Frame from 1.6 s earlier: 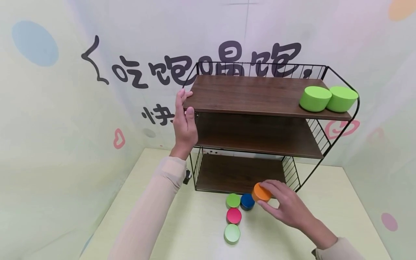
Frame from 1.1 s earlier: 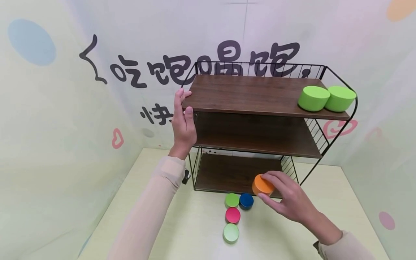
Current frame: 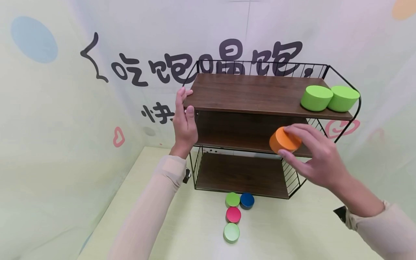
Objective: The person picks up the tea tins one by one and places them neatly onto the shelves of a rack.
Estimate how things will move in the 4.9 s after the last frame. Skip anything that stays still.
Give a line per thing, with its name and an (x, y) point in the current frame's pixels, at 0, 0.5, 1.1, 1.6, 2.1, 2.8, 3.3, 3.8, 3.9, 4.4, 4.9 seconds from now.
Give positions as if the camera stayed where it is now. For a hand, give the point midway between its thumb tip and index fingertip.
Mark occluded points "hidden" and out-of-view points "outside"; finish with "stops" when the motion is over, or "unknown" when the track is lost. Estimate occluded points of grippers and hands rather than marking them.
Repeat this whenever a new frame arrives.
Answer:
orange tea tin: (285, 141) (292, 116) (293, 96) stops
right hand: (277, 142) (285, 116) (285, 95) (282, 93) (283, 93) (296, 94) (290, 118) (274, 145) (270, 150) (255, 171) (245, 184)

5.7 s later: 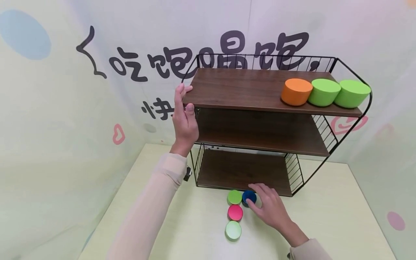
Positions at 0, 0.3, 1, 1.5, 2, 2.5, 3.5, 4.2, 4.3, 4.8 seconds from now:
blue tea tin: (249, 198) (249, 198) (248, 198) (248, 198) (248, 198) (249, 199) (245, 200) (244, 193) (243, 193) (246, 184)
right hand: (242, 193) (240, 194) (240, 197) (240, 199) (241, 199) (242, 200) (238, 201) (235, 194) (236, 194) (239, 185)

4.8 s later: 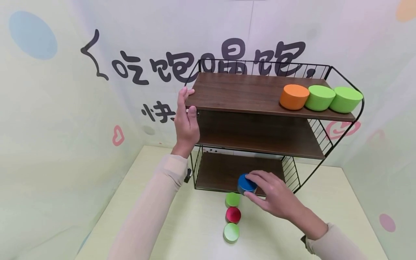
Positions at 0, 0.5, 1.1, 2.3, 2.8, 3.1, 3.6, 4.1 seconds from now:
blue tea tin: (247, 185) (252, 171) (262, 146) (270, 98) stops
right hand: (239, 186) (244, 173) (255, 149) (262, 101) (263, 97) (263, 95) (267, 94) (271, 108)

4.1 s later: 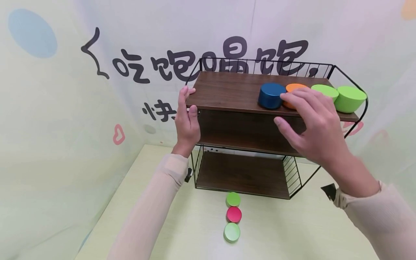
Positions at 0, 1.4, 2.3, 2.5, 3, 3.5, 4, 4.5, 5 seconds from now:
right hand: (273, 107) (245, 165) (227, 197) (226, 206) (224, 218) (225, 226) (224, 230) (223, 232) (222, 235)

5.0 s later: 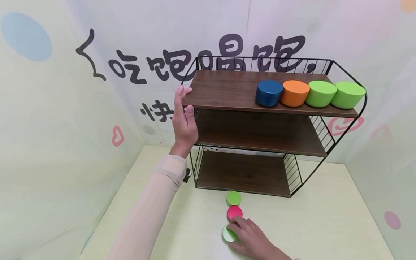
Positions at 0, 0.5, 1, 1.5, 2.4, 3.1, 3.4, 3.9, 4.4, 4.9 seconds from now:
green tea tin: (229, 233) (227, 236) (225, 230) (227, 224) (230, 210) (232, 186) (233, 175) (233, 163) (232, 138) (239, 112)
right hand: (222, 235) (221, 236) (218, 232) (220, 225) (223, 211) (225, 189) (226, 178) (226, 166) (225, 142) (233, 117)

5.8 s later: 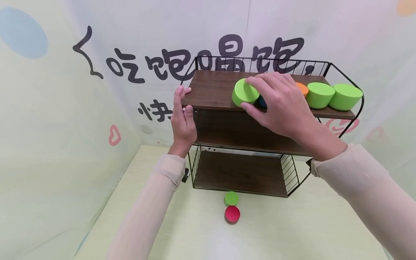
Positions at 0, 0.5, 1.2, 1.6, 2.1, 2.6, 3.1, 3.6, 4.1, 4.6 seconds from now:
right hand: (238, 94) (238, 92) (246, 89) (241, 110) (232, 144) (224, 170) (221, 187) (222, 197) (221, 211) (224, 215)

